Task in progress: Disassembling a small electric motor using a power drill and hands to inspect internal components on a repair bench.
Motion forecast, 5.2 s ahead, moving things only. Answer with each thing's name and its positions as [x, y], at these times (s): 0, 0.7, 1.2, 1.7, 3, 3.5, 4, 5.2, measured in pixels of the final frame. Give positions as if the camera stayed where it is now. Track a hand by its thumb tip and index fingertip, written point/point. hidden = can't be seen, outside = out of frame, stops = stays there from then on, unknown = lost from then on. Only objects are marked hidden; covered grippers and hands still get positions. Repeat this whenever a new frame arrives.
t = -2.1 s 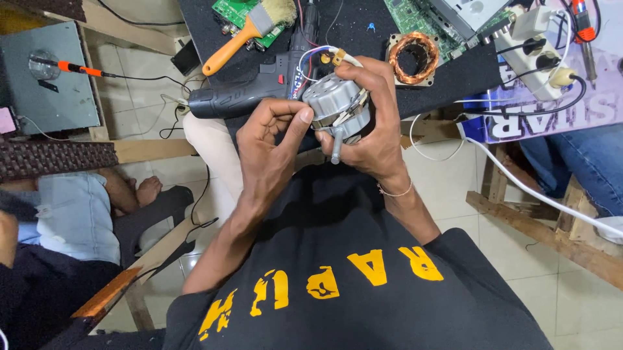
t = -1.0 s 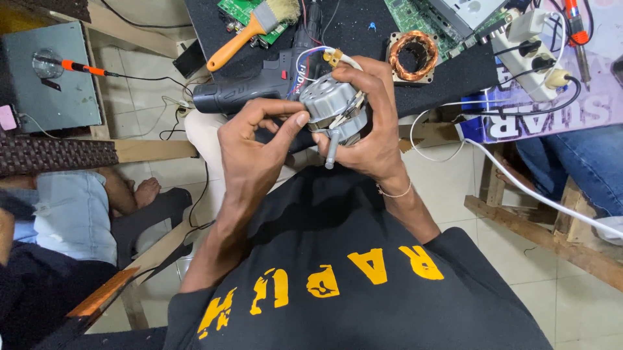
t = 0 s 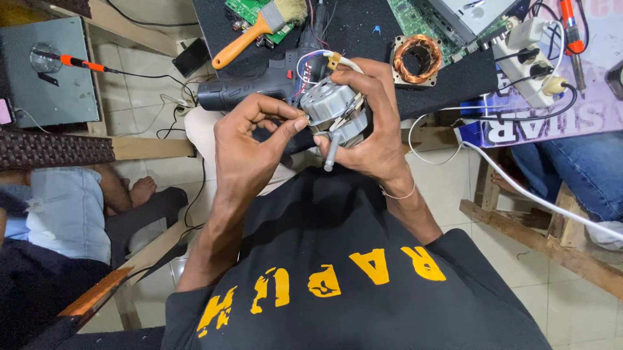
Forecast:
small silver electric motor: [334, 110] [334, 113] [331, 118] [327, 119] stops
left hand: [304, 116]/[297, 113] [304, 122]/[306, 115] [302, 123]/[303, 117] [296, 128]/[286, 132] [295, 124]/[300, 118] stops
right hand: [313, 136]/[335, 77] [313, 138]/[336, 81] [311, 140]/[331, 87] [306, 140]/[328, 88] [306, 140]/[328, 85] [307, 143]/[328, 89] [307, 144]/[328, 88] [303, 138]/[322, 87]

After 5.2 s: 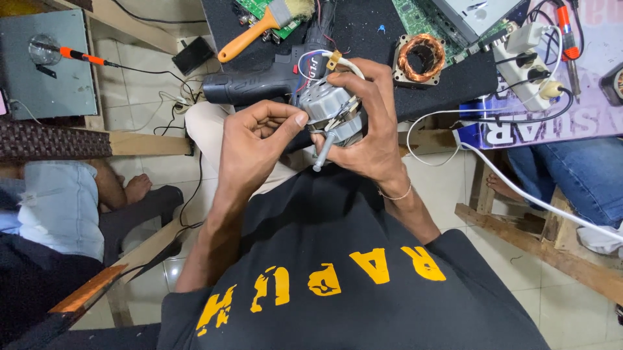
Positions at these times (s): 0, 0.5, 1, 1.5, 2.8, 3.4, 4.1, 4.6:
left hand: [305, 115]/[305, 115] [305, 113]/[304, 123] [306, 118]/[305, 118] [307, 118]/[305, 120] [302, 116]/[304, 124] [303, 116]/[305, 130] [307, 118]/[307, 120] [306, 118]/[305, 118]

